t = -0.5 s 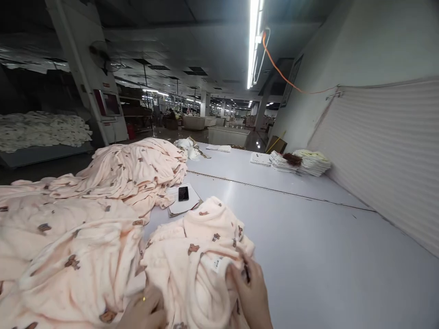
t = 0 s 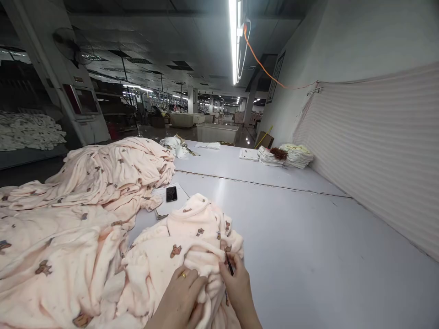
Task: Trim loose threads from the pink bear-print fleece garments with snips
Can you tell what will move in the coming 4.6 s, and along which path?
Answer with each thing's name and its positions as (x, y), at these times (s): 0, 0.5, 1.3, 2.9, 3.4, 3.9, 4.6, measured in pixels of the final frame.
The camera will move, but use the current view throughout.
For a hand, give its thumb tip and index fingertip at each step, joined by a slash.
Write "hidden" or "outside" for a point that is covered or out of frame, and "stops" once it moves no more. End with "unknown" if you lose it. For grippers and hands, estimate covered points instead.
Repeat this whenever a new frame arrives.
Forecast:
black thread snips: (229, 264) (233, 271) (194, 285) (202, 245) (225, 250) (232, 256) (242, 264)
pink bear-print fleece garment: (187, 260) (181, 269) (173, 277) (174, 269) (177, 279) (183, 261) (183, 260)
left hand: (197, 302)/(209, 293) (204, 290)/(211, 288) unknown
right hand: (223, 260)/(226, 257) (223, 270)/(224, 265) (187, 289)/(187, 275) (195, 244)/(199, 231) (219, 244)/(222, 241) unknown

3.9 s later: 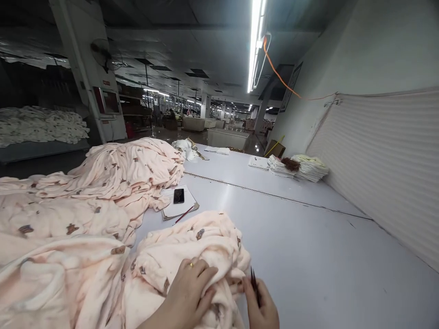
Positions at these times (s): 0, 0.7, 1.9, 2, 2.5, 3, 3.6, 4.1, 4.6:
black thread snips: (239, 271) (250, 283) (231, 292) (232, 291) (233, 301) outside outside outside outside
pink bear-print fleece garment: (189, 270) (189, 268) (188, 274) (187, 274) (190, 289) (182, 305) (183, 311) (185, 302) (185, 306)
left hand: (211, 286)/(221, 276) (215, 274)/(220, 270) (211, 287)/(219, 277) (211, 289)/(219, 281) (203, 306)/(206, 285) unknown

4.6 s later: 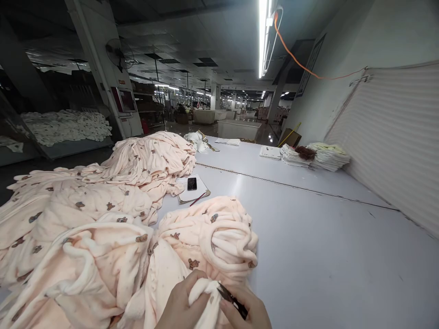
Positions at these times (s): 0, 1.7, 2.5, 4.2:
black thread snips: (232, 300) (251, 261) (253, 261) (253, 288)
pink bear-print fleece garment: (199, 259) (201, 266) (208, 245) (199, 270)
left hand: (209, 291)/(211, 291) outside (226, 229)/(230, 231) unknown
right hand: (224, 300)/(220, 290) (243, 252)/(241, 252) (244, 252)/(248, 244) (246, 276)/(251, 269)

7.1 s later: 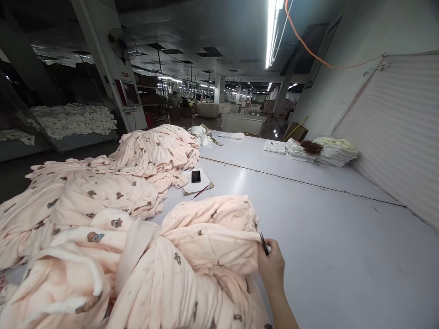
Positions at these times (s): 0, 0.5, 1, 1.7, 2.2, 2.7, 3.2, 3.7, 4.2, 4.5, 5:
black thread snips: (264, 244) (256, 265) (245, 291) (261, 274) (236, 273) (244, 237) (248, 216) (257, 218) (251, 228) (254, 226) (250, 235)
pink bear-print fleece garment: (199, 265) (206, 253) (206, 258) (208, 254) (209, 247) (211, 223) (212, 217) (213, 216) (213, 216) (216, 216) (213, 219)

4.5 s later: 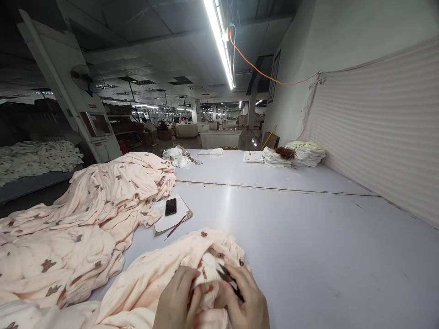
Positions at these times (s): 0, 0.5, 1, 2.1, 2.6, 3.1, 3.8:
black thread snips: (230, 281) (227, 295) (225, 309) (248, 266) outside hidden hidden
pink bear-print fleece garment: (175, 279) (177, 279) (179, 286) (191, 284) outside hidden hidden
left hand: (197, 283)/(202, 281) (187, 280)/(190, 277) (199, 272)/(197, 263) (217, 286)/(220, 290) unknown
right hand: (224, 283)/(221, 269) (221, 281)/(221, 275) (215, 312)/(215, 300) (243, 265)/(242, 262) outside unknown

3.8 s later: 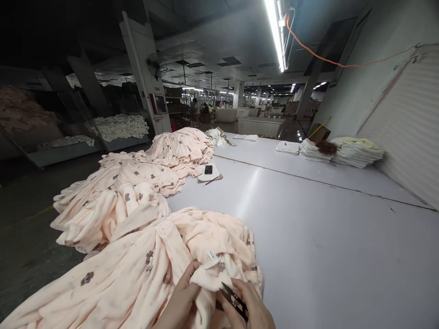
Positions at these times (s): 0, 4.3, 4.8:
black thread snips: (234, 301) (229, 286) (229, 294)
left hand: (209, 282)/(208, 270) (214, 265)/(207, 253) (201, 264)/(194, 249)
right hand: (227, 299)/(229, 284) (222, 286)/(222, 289) (226, 296)/(221, 288)

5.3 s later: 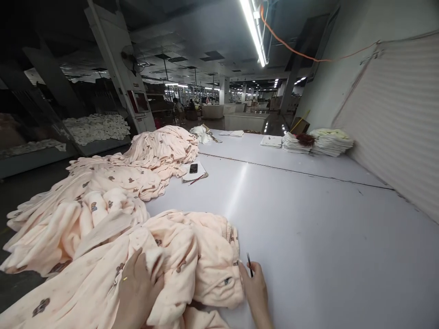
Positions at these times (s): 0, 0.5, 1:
black thread snips: (250, 266) (228, 290) (211, 287)
left hand: (157, 266)/(150, 249) (205, 294)/(211, 284) (185, 281)/(177, 271)
right hand: (239, 264)/(243, 268) (219, 287)/(217, 287) (205, 285)/(200, 279)

